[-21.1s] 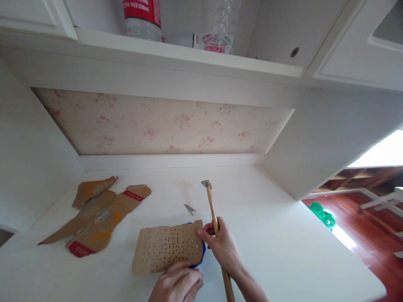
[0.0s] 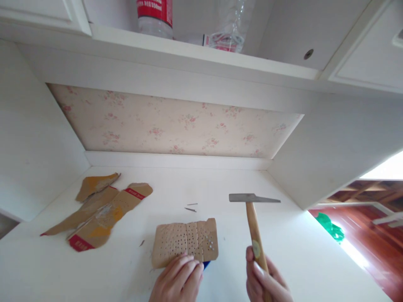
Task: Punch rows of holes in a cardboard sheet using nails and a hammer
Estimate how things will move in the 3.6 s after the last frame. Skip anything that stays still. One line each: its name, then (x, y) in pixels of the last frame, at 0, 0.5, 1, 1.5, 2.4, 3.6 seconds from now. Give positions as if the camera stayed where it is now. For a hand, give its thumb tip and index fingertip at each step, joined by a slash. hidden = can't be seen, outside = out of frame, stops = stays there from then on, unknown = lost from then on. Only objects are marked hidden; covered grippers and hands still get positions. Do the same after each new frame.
wooden-handled hammer: (256, 242) (239, 226) (233, 227) (232, 225) (241, 265) (238, 257)
thin metal nail: (192, 204) (192, 204) (194, 204) (193, 214) (189, 245) hidden
left hand: (196, 271)/(205, 267) (177, 259)/(183, 257) (193, 202)/(187, 200) (195, 208)/(195, 202) (191, 249)/(193, 251) (203, 244)/(208, 242)
right hand: (252, 254)/(243, 249) (234, 213)/(234, 213) (226, 214)/(225, 215) (225, 214)/(225, 214) (233, 246)/(234, 247) (229, 244)/(230, 246)

